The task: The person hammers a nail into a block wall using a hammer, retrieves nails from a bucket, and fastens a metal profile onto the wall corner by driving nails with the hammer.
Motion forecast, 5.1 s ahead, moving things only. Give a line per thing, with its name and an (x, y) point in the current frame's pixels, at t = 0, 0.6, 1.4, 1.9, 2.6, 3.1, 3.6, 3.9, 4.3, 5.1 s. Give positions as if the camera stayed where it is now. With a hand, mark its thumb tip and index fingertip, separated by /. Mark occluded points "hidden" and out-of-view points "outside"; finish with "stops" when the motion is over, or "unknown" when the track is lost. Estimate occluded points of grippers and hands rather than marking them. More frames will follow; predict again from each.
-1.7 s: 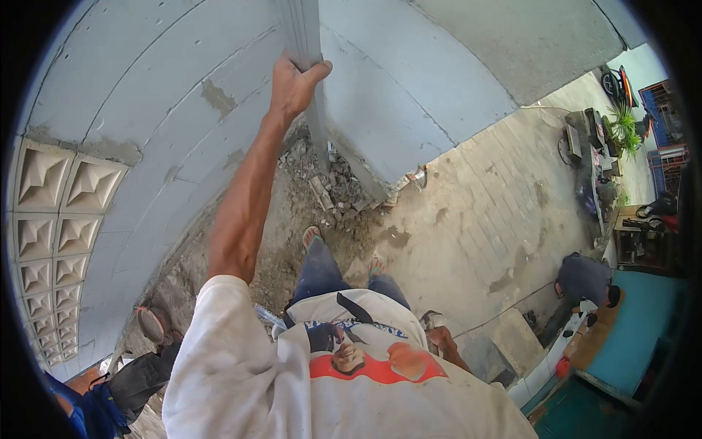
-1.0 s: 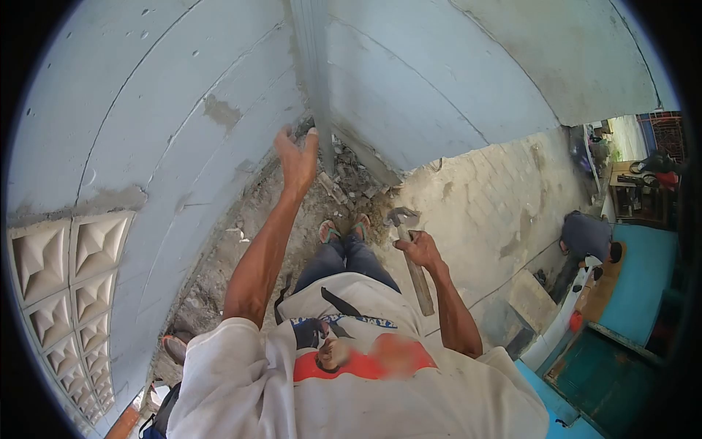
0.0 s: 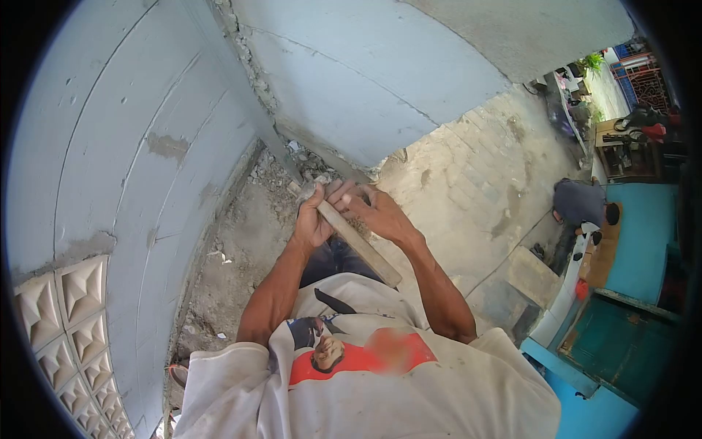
claw hammer with wooden handle: (344, 228) (335, 219) (319, 207) (322, 188) (345, 173) (373, 155) hidden hidden hidden hidden
bunch of dark nails: (343, 205) (328, 184) (316, 179) (306, 183) (294, 165) (273, 131) hidden hidden hidden hidden
left hand: (317, 183)/(343, 183) (305, 168)/(340, 168) (297, 171)/(320, 160) (299, 163)/(316, 157) unknown
right hand: (345, 204)/(354, 196) (328, 188)/(327, 180) (313, 222)/(327, 207) (312, 206)/(326, 198) unknown

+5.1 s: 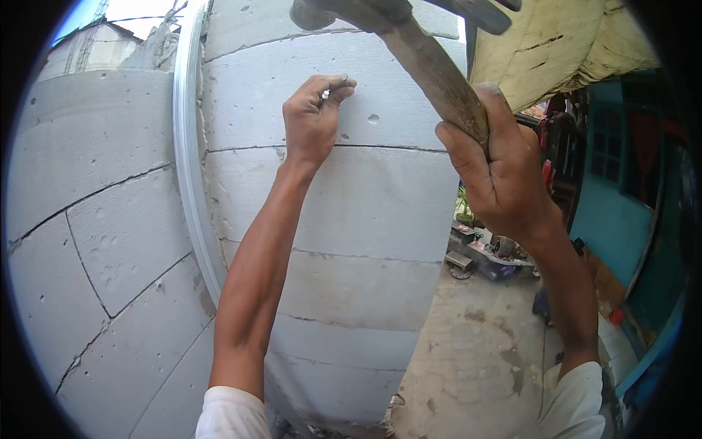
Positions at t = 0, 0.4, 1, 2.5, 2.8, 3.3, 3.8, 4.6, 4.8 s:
claw hammer with wooden handle: (433, 75) (423, 98) (428, 104) (363, 398) (345, 405) (342, 406) (344, 395) (366, 346) (373, 302)
long silver metal profile: (188, 165) (188, 165) (188, 165) (202, 167) (186, 170) (206, 156) (228, 146) (279, 130) (284, 120)
bunch of dark nails: (325, 97) (324, 96) (324, 97) (254, 371) hidden hidden hidden hidden (268, 341)
left hand: (345, 90)/(353, 84) (342, 94)/(352, 86) (345, 95)/(353, 89) (273, 362)/(257, 359) (244, 360)/(271, 350) (189, 239)/(255, 250) (178, 84)/(254, 116) (226, 165)/(264, 169) (283, 354)/(281, 308)
right hand: (437, 130)/(452, 110) (435, 130)/(450, 117) (436, 129)/(454, 121) (347, 420)/(350, 406) (331, 434)/(331, 409) (322, 438)/(325, 413) (317, 426)/(325, 407) (325, 384)/(340, 373) (312, 350)/(339, 328)

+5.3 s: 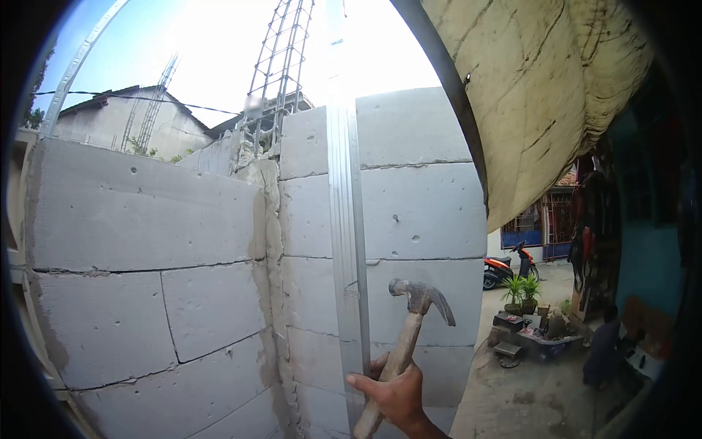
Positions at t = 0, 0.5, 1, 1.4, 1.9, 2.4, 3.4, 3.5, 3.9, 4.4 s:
claw hammer with wooden handle: (415, 356) (417, 341) (390, 296) (397, 184) (466, 217) (476, 241) (462, 233) (454, 216) (407, 141) (412, 141)
long silver metal profile: (345, 206) (338, 173) (340, 183) (362, 159) (389, 155) (388, 149) (389, 134) (388, 129) (380, 111) (380, 101)
bunch of dark nails: (326, 343) (322, 283) (320, 221) hidden hidden hidden (383, 146) (385, 146) hidden hidden

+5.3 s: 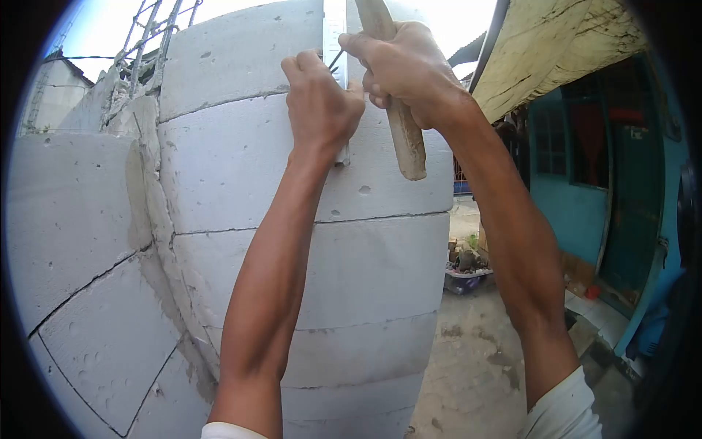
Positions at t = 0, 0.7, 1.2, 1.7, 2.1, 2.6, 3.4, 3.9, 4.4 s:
claw hammer with wooden handle: (385, 49) (405, 93) (396, 100) (415, 119) (449, 155) (428, 166) (455, 163) (443, 160) (417, 164)
long silver metal profile: (336, 38) (338, 61) (340, 77) (340, 100) (338, 89) (341, 101) (340, 101) (338, 96) (339, 104)
bunch of dark nails: (332, 70) (330, 79) (324, 79) (318, 78) (313, 78) (311, 80) (320, 85) stops
steel nail: (337, 57) (361, 96) (357, 89) (357, 91) (352, 89) (354, 94) (349, 90) (349, 90) hidden
left hand: (352, 81)/(319, 61) (359, 88)/(347, 61) (353, 96)/(355, 87) (351, 100)/(353, 88) (356, 100)/(359, 97) (352, 100)/(356, 98) (352, 110)/(332, 75) (351, 100)/(309, 48) (350, 103)/(322, 61)
right hand: (348, 45)/(363, 69) (373, 82)/(381, 106) (373, 78)/(374, 106) (388, 84)/(387, 114) (457, 142)/(423, 181) (427, 142)/(420, 193) (473, 144)/(434, 186) (469, 140)/(421, 186) (420, 146)/(420, 186)

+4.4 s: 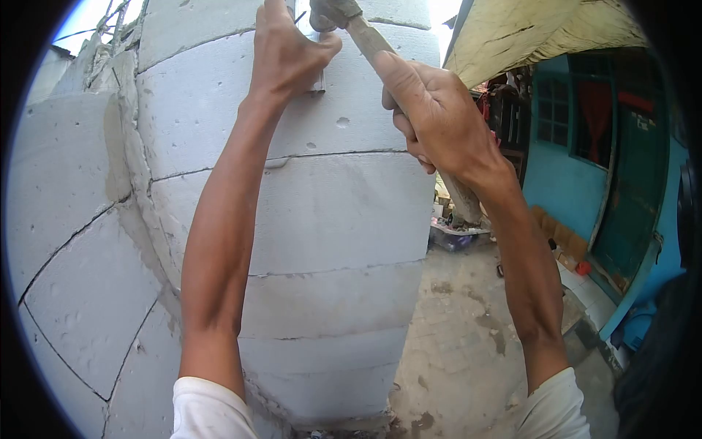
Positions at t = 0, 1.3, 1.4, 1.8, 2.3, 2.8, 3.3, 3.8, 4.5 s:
claw hammer with wooden handle: (393, 82) (392, 70) (384, 66) (398, 40) (341, 16) (342, 17) (348, 13) (395, 26) (392, 29)
long silver metal profile: (314, 31) (304, 13) (304, 13) (305, 1) (298, 1) stops
bunch of dark nails: (299, 18) (300, 21) (299, 21) (299, 20) (290, 28) (282, 37) (245, 37) hidden hidden
steel nail: hidden hidden hidden hidden (292, 22) (285, 28) (267, 13) (276, 22) (292, 14)
left hand: (327, 32)/outside (327, 30)/outside (333, 33)/outside (339, 39)/outside (333, 45)/outside (277, 27)/(299, 18) (251, 43)/(264, 27) (270, 10)/(270, 8) (295, 21)/(290, 21)
right hand: (392, 58)/(399, 110) (368, 49)/(386, 105) (376, 44)/(390, 102) (343, 31)/(370, 69) (310, 21)/(323, 41) (310, 19)/(320, 38) (307, 6)/(312, 25) (342, 18)/(364, 52) outside/(372, 62)

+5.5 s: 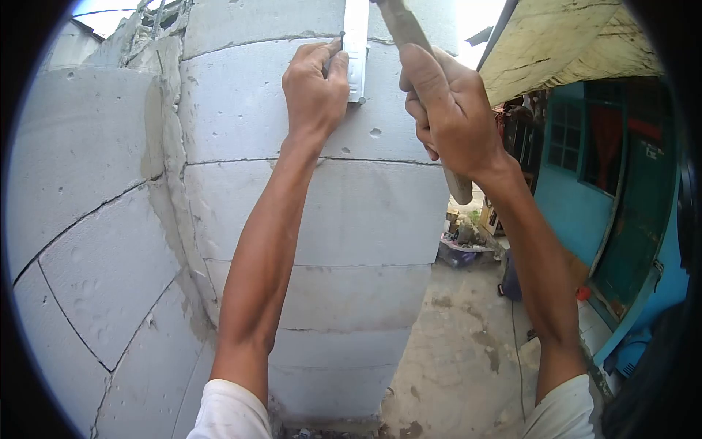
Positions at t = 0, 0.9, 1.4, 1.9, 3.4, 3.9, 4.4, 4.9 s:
claw hammer with wooden handle: (419, 60) (406, 72) (405, 74) (423, 288) (506, 192) (498, 72) outside outside
left hand: (344, 53)/(338, 44) (344, 58)/(337, 51) (345, 60)/(338, 53) (343, 260)/(338, 227) outside outside outside outside
right hand: (409, 48)/(410, 99) (402, 58)/(415, 103) (386, 64)/(415, 108) (390, 311)/(390, 307) (514, 210)/(475, 223) (503, 68)/(484, 113) outside outside

